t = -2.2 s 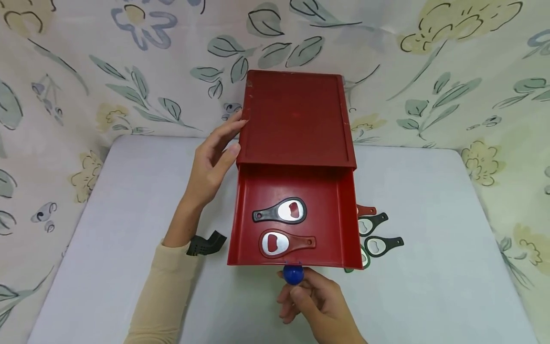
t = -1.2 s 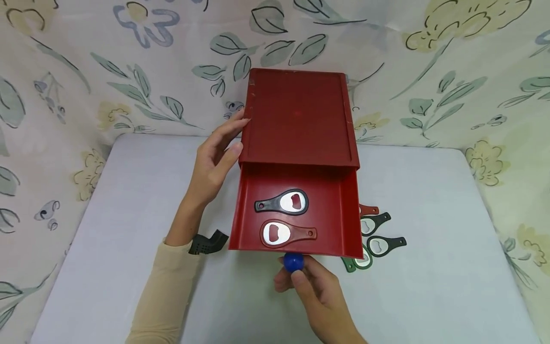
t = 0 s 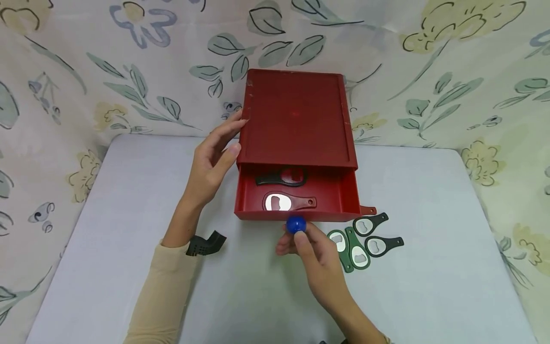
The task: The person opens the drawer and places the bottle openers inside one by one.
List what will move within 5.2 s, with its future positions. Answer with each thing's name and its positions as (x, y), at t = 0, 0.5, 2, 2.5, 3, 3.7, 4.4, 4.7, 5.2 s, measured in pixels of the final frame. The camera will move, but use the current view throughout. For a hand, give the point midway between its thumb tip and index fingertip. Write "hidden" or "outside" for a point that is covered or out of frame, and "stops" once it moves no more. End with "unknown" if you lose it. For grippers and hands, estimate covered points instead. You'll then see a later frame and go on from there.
red top drawer with blue knob: (297, 194) (296, 184) (296, 175) stops
right hand: (288, 232) (286, 206) (286, 202) (288, 214) (283, 203) (284, 200) (285, 202) (285, 204) (285, 207)

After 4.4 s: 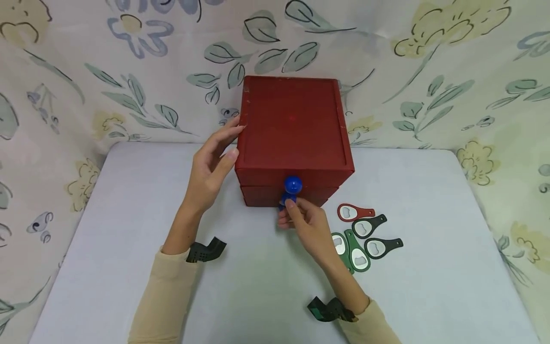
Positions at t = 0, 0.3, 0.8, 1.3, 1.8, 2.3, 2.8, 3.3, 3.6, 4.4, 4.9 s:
red middle drawer with blue knob: (288, 193) (289, 194) (289, 196) (288, 196) (289, 201) (288, 207) (288, 213) (289, 220) (290, 222) (289, 229) (291, 231)
right hand: (283, 206) (283, 207) (283, 210) (282, 214) (283, 225) (283, 237) (281, 250) (284, 266) (284, 270) (284, 281) (285, 284)

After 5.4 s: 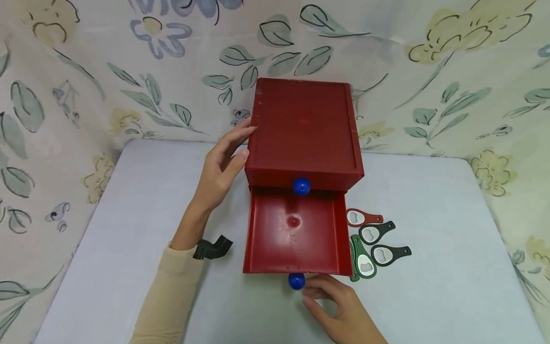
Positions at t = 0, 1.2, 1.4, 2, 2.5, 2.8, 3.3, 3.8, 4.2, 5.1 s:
green bottle opener: (354, 268) (354, 268) hidden hidden hidden hidden hidden hidden (357, 257) (377, 248)
right hand: (300, 295) (353, 272) (351, 263) (340, 256) (338, 253) (331, 252) (330, 253) (331, 259) (341, 258) (366, 247)

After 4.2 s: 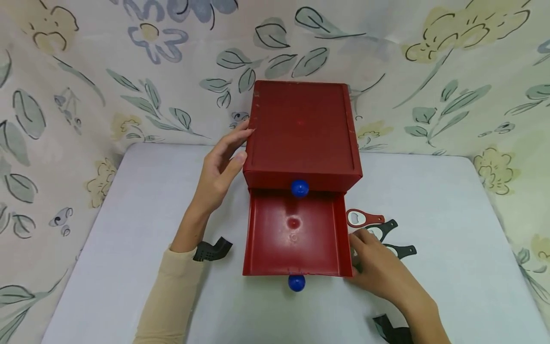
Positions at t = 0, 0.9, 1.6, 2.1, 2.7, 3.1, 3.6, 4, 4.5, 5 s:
green bottle opener: (356, 258) (376, 249) (375, 244) (351, 236) (328, 231) (316, 233) (296, 232) (288, 244) stops
right hand: (341, 259) (367, 248) (361, 242) (341, 240) (320, 237) (309, 240) (290, 241) (292, 242) (320, 241) (355, 243)

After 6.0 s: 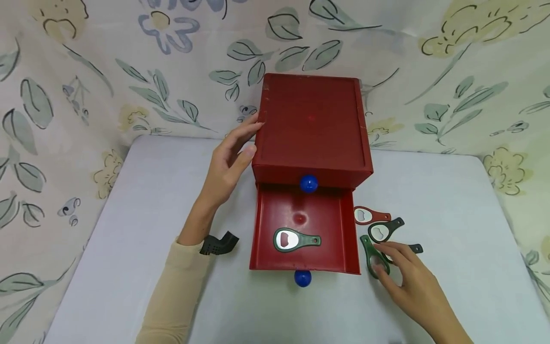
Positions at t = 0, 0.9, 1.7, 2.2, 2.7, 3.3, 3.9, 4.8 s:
green bottle opener: (374, 258) (376, 261) (371, 258) (371, 259) (375, 259) (389, 245) (378, 239) (345, 228)
right hand: (374, 260) (371, 265) (374, 264) (374, 265) (376, 261) (391, 251) (380, 244) (347, 239)

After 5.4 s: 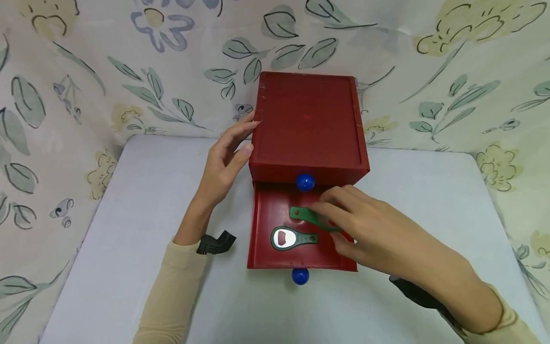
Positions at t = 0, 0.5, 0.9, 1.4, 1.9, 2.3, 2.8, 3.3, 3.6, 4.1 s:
green bottle opener: (316, 218) (301, 220) stops
right hand: (319, 225) (316, 225) (328, 224) (346, 219) (368, 212) (364, 209) (356, 214) (357, 217) (356, 217) (355, 213)

